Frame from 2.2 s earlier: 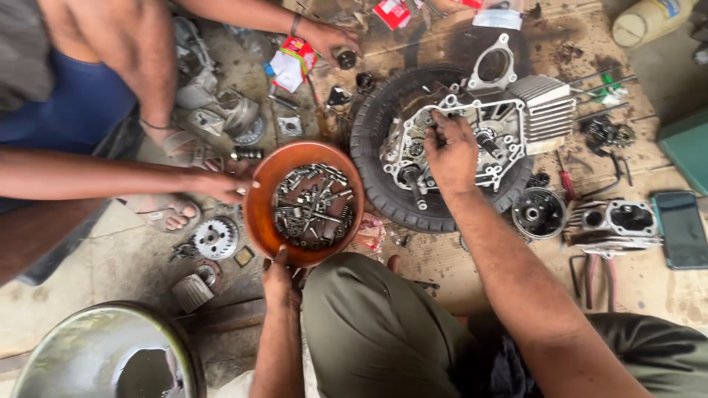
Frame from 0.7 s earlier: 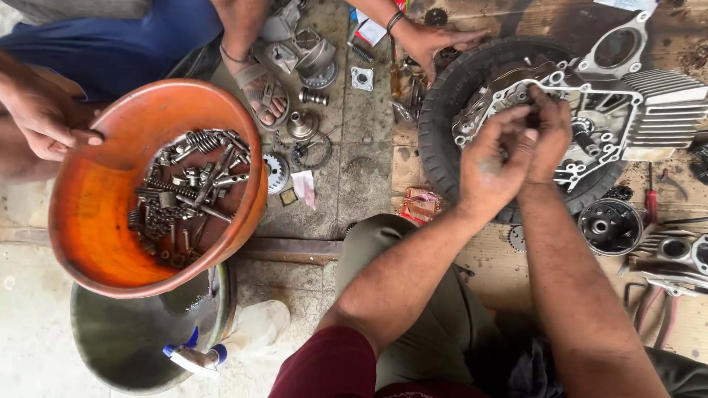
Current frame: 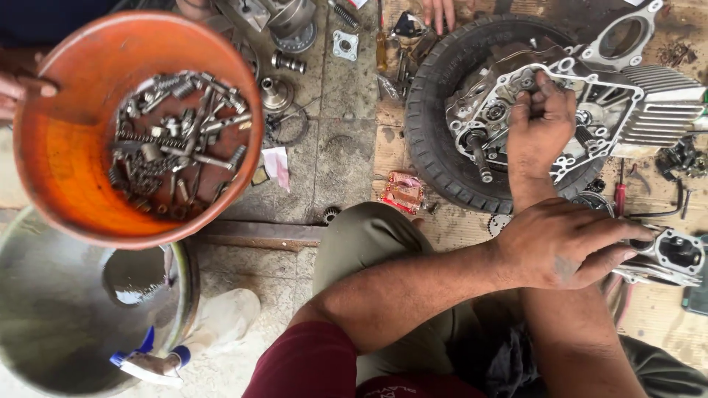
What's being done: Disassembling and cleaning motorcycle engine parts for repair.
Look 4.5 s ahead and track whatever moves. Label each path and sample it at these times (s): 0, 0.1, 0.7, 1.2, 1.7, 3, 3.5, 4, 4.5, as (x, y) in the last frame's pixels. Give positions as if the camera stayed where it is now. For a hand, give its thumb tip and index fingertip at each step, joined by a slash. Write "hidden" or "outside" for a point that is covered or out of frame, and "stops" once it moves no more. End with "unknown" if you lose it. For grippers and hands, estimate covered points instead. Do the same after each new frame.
left hand: (632, 258)/(642, 235) (631, 256)/(641, 232) (567, 169)/(568, 118) (554, 159)/(557, 103) (577, 170)/(587, 120) (582, 175)/(601, 127) (591, 179)/(608, 130) (597, 181)/(611, 137) (597, 181)/(612, 133)
right hand: (525, 94)/(538, 74) (525, 96)/(540, 74) (531, 97)/(546, 71) (538, 97)/(556, 74) (558, 102)/(577, 81) (537, 93)/(554, 74) stops

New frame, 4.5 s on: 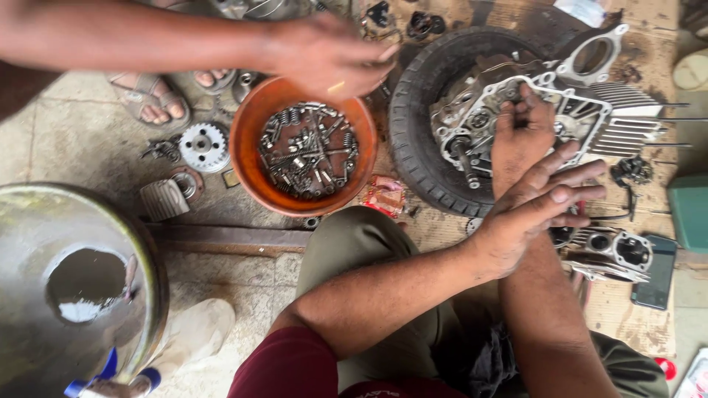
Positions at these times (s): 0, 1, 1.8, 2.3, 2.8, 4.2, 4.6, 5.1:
left hand: (565, 190)/(576, 145) (560, 194)/(577, 152) (560, 196)/(583, 160) (562, 198)/(583, 163) (562, 199)/(583, 164) (582, 181)/(586, 149) (505, 92)/(500, 60) (471, 97)/(480, 78)
right hand: (506, 106)/(523, 87) (503, 109)/(520, 93) (507, 112)/(526, 93) (509, 113)/(527, 95) (506, 113)/(524, 95) (527, 105)/(552, 85) (517, 107)/(543, 83) (502, 98)/(523, 75)

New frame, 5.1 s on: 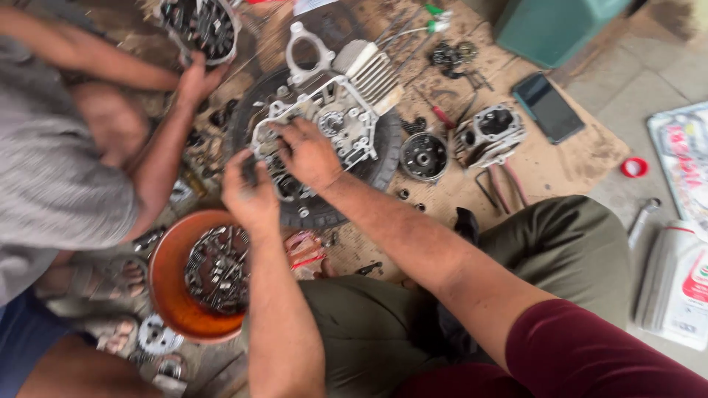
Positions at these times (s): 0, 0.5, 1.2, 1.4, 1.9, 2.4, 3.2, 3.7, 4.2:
left hand: (260, 165)/(248, 151) (266, 151)/(255, 139) (268, 150)/(258, 137) (268, 149)/(258, 137) (248, 158)/(234, 148) (228, 165)/(213, 160) (383, 195)/(378, 173) (384, 190)/(377, 162) (384, 193)/(375, 167)
right hand: (280, 144)/(270, 123) (275, 147)/(266, 126) (286, 167)/(274, 134) (324, 216)/(309, 187) (436, 252)/(428, 237) (439, 259)/(439, 254) stops

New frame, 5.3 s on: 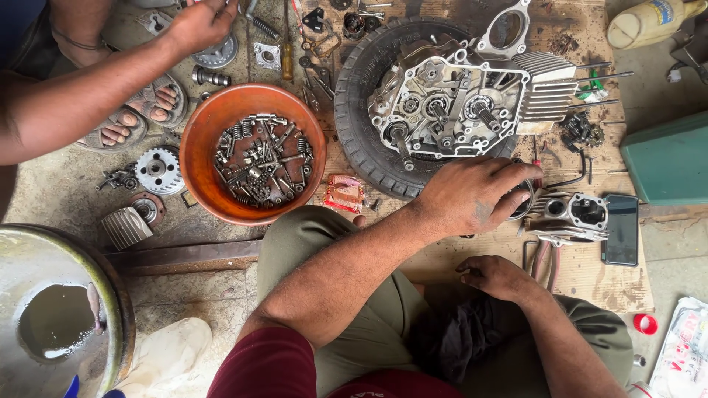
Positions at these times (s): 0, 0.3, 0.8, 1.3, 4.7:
left hand: (523, 198)/(536, 170) (523, 197)/(536, 168) (540, 204)/(553, 176) (576, 236)/(575, 212) (527, 134)/(528, 118)

